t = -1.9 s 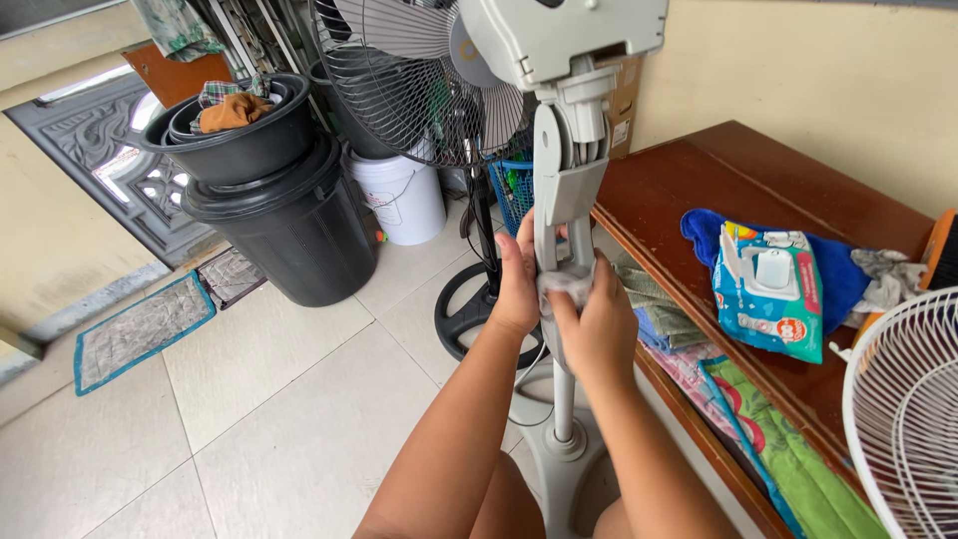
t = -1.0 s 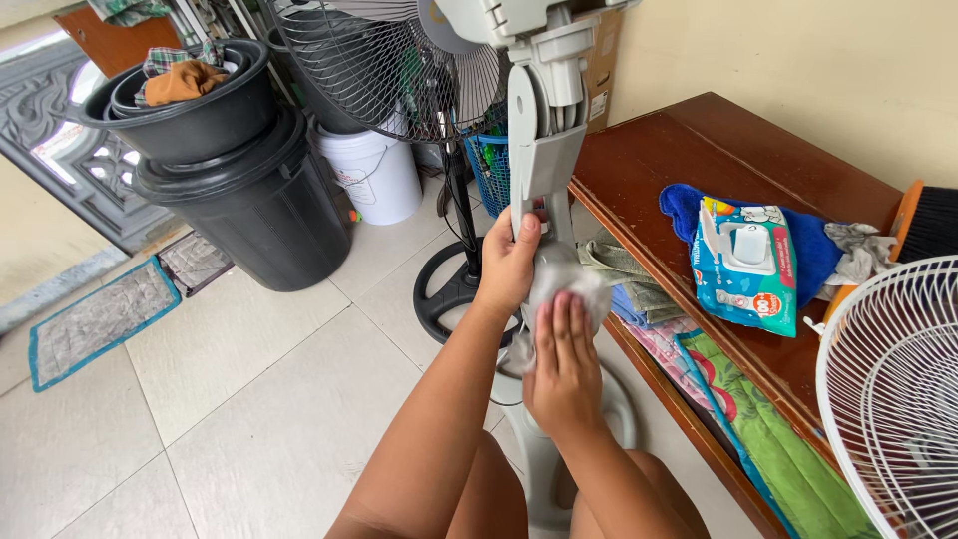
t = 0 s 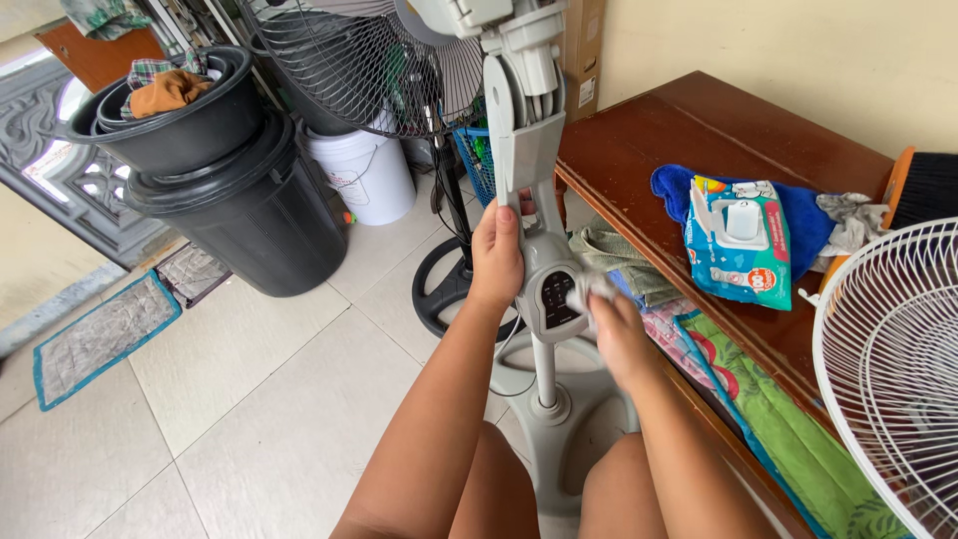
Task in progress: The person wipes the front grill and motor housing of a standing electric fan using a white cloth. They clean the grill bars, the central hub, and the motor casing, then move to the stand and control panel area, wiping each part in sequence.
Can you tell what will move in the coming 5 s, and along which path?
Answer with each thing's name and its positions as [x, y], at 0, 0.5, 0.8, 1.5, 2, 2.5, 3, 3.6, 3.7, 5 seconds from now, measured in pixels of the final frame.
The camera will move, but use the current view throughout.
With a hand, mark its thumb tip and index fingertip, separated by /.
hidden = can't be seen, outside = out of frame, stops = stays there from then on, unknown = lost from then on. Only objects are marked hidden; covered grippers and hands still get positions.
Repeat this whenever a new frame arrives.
white cleaning wipe: [593, 290] [601, 310] [564, 373] [467, 240] [496, 216] [494, 238] [499, 292] [507, 238] [499, 213] [497, 259]
left hand: [507, 209]/[528, 195] [510, 212]/[531, 197] [514, 268]/[482, 244] [432, 244]/[464, 196] [487, 231]/[479, 189] [474, 255]/[520, 227] [521, 328]/[528, 290] [484, 226]/[540, 219] [469, 210]/[536, 200] [504, 275]/[529, 269]
right hand: [591, 292]/[571, 283] [597, 295]/[574, 299] [615, 348]/[588, 336] [595, 248]/[581, 236] [579, 257]/[569, 235] [576, 255]/[574, 235] [576, 257]/[574, 237] [577, 260]/[572, 238] [575, 259]/[570, 237] [576, 272]/[578, 251]

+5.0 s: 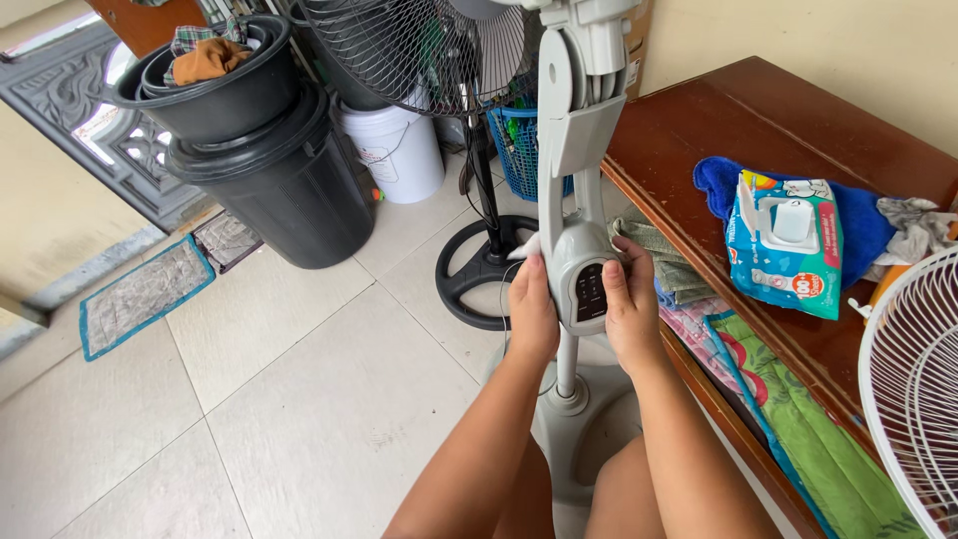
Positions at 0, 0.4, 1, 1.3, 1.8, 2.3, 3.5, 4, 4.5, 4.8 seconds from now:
white cleaning wipe: [527, 247] [532, 354] [674, 328] [617, 225] [601, 263] [607, 293] [526, 326] [535, 326] [536, 332] [544, 366]
left hand: [533, 264]/[560, 259] [520, 338]/[538, 329] [547, 289]/[526, 272] [549, 244]/[540, 212] [542, 245]/[544, 217] [546, 248]/[552, 222] [508, 344]/[499, 323] [491, 338]/[495, 335] [505, 343]/[507, 334] [520, 353]/[508, 324]
right hand: [610, 265]/[612, 243] [641, 301]/[633, 288] [724, 322]/[685, 296] [611, 250]/[605, 212] [622, 212]/[574, 216] [641, 264]/[610, 247] [552, 323]/[556, 302] [552, 323]/[558, 301] [544, 336]/[555, 313] [546, 365]/[560, 346]

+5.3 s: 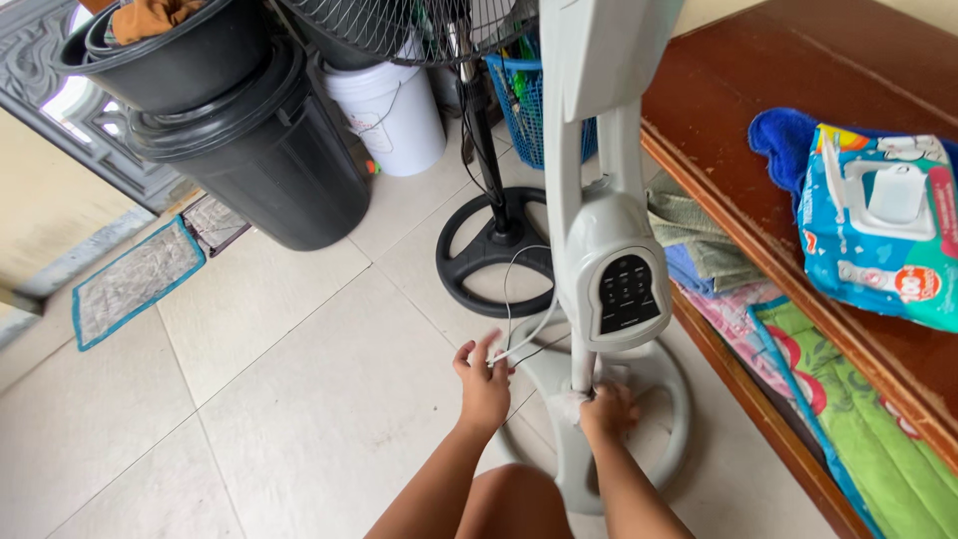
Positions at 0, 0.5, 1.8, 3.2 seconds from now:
white cleaning wipe: [570, 404] [564, 414] [565, 328] hidden
gray fan power cord: [513, 349] [501, 364] stops
left hand: [499, 356]/[490, 337] [562, 400]/[563, 388] [576, 341]/[564, 305] [613, 386]/[597, 372]
right hand: [589, 398]/[597, 384] [590, 385]/[577, 375] [592, 379]/[586, 332] [634, 406]/[631, 389]

